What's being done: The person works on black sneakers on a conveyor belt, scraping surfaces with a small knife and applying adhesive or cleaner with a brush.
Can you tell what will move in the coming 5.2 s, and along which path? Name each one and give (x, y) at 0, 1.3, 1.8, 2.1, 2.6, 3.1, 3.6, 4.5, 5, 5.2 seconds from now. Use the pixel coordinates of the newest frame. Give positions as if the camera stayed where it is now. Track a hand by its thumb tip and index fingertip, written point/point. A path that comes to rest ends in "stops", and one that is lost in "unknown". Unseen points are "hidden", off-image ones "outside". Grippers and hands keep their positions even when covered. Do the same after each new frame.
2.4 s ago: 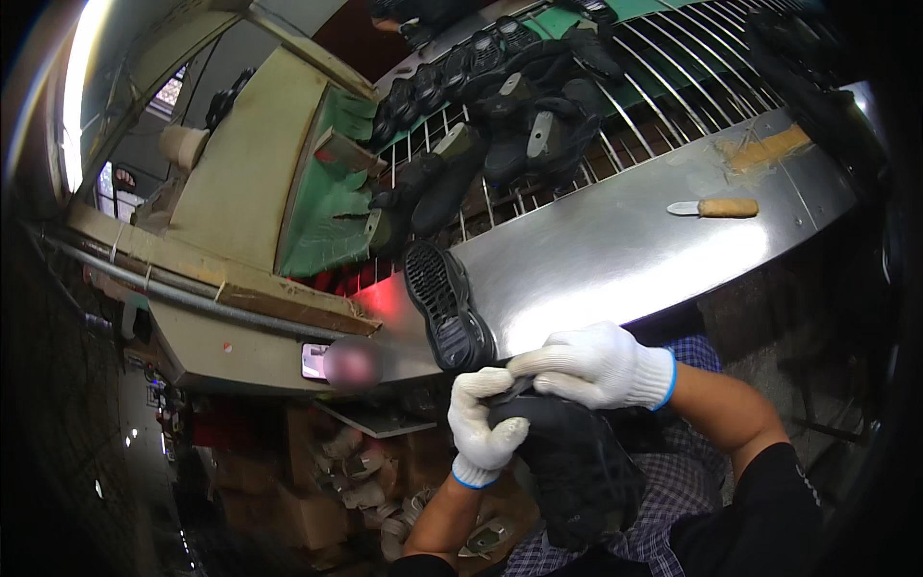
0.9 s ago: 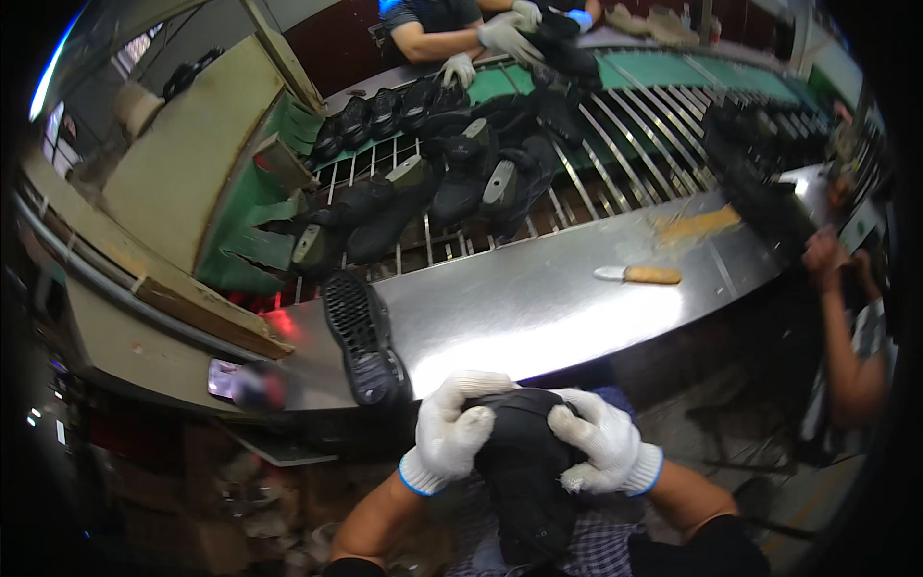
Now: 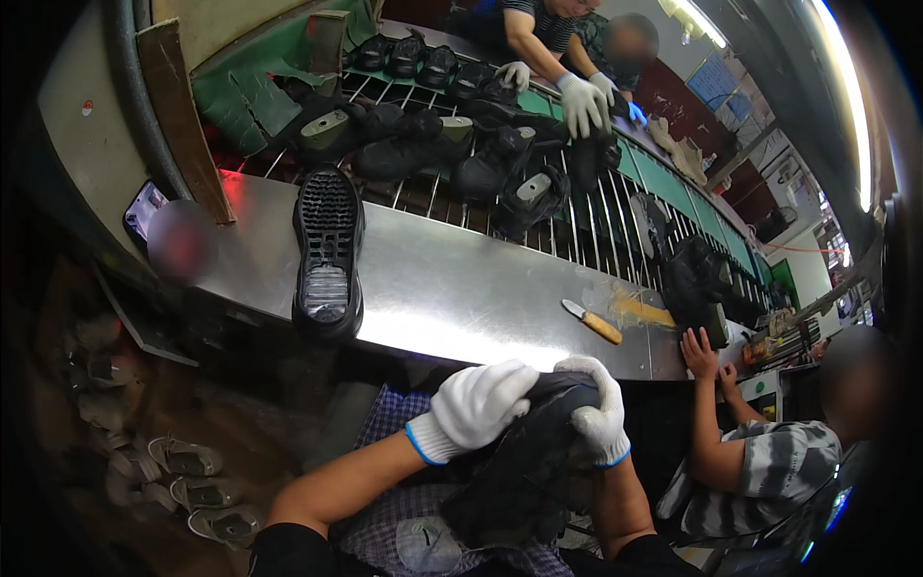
black sneaker with blue heel accent: (525, 454) (527, 464) (521, 436) (485, 438) (488, 463) (491, 443) (461, 440) (488, 448) (571, 263) (571, 287)
left hand: (530, 397)/(534, 370) (499, 452)/(531, 394) (423, 403)/(446, 391) (513, 363)/(517, 394) (502, 377)/(500, 382) (487, 499)/(494, 456) (470, 486)/(457, 439) (466, 448)/(478, 369) (581, 306)/(582, 214) (584, 331)/(601, 249)
right hand: (567, 418)/(557, 366) (561, 429)/(558, 369) (637, 477)/(633, 432) (487, 497)/(502, 462) (507, 530)/(508, 506) (508, 504)/(512, 462) (472, 497)/(493, 432) (490, 458)/(473, 392) (606, 214)/(596, 187) (611, 235)/(596, 215)

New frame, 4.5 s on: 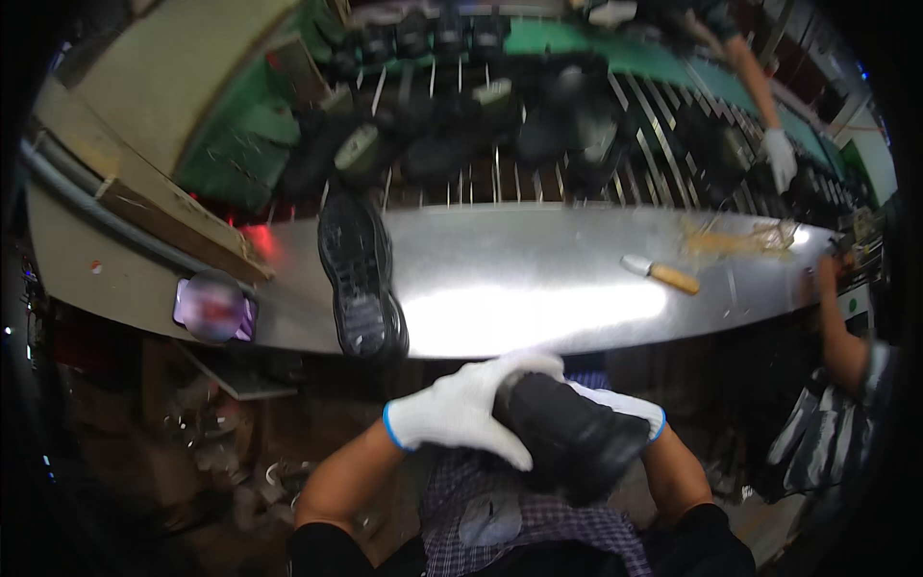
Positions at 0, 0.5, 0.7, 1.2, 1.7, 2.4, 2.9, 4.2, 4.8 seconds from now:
black sneaker with blue heel accent: (570, 433) (622, 233) (626, 264) (600, 215) (453, 247) (540, 279) (539, 282) (515, 277) (560, 209)
small wooden-handled knife: (662, 274) (662, 274) (662, 274) (662, 274) (624, 301) (539, 351) (577, 353) hidden (679, 278)
left hand: (529, 460)/(542, 365) (635, 300)/(607, 194) (644, 327)/(644, 237) (614, 271)/(582, 172) (423, 268)/(355, 223) (512, 343)/(498, 247) (515, 345)/(505, 251) (475, 369)/(423, 332) (564, 293)/(495, 203)
right hand: (571, 445)/(550, 376) (648, 169)/(629, 126) (660, 198)/(638, 166) (602, 148)/(570, 108) (604, 262)/(593, 218) (545, 360)/(521, 360) (589, 354)/(575, 345) (636, 257)/(645, 199) (624, 183)/(631, 132)

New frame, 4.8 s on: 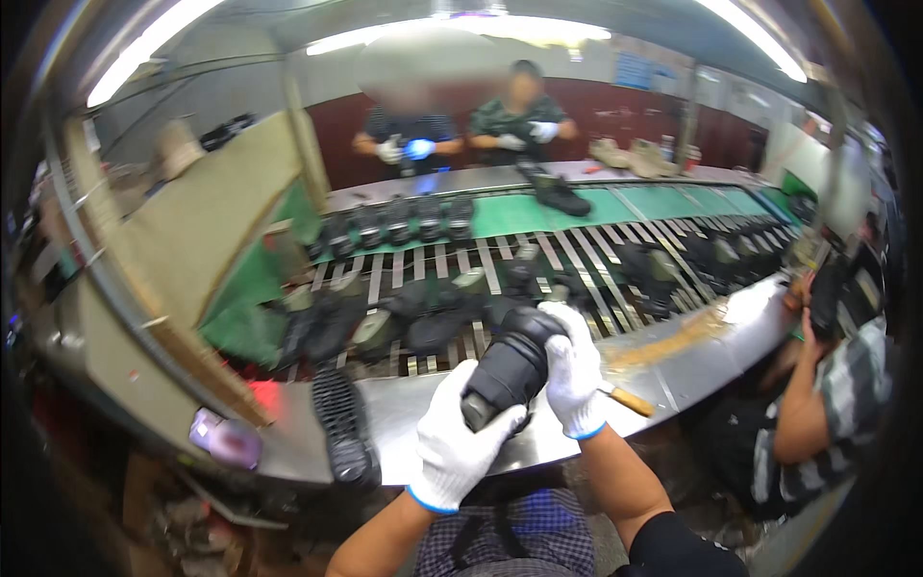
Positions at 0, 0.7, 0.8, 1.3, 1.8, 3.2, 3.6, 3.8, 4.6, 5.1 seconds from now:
black sneaker with blue heel accent: (511, 368) (522, 453) (515, 453) (514, 431) (506, 433) (528, 497) (546, 496) (576, 436) (651, 290) hidden
black sneaker upper on a green last: (568, 293) (568, 293) (568, 293) (568, 293) (568, 293) (568, 293) (568, 293) (568, 293) (568, 293) (619, 342)
left hand: (514, 416)/(467, 368) (560, 523)/(574, 503) (551, 521)/(564, 504) (547, 498)/(562, 474) (533, 501)/(547, 478) (495, 431)/(507, 431) (503, 424)/(514, 417) (466, 431)/(466, 416) (440, 465)/(441, 458) (538, 443)/(530, 410)
right hand: (547, 345)/(550, 312) (576, 468)/(582, 445) (560, 465)/(568, 448) (513, 396)/(512, 388) (467, 376)/(488, 380) (528, 433)/(527, 440) (591, 501)/(573, 506) (632, 454)/(609, 452) (563, 304)/(601, 297) (581, 392)/(569, 380)

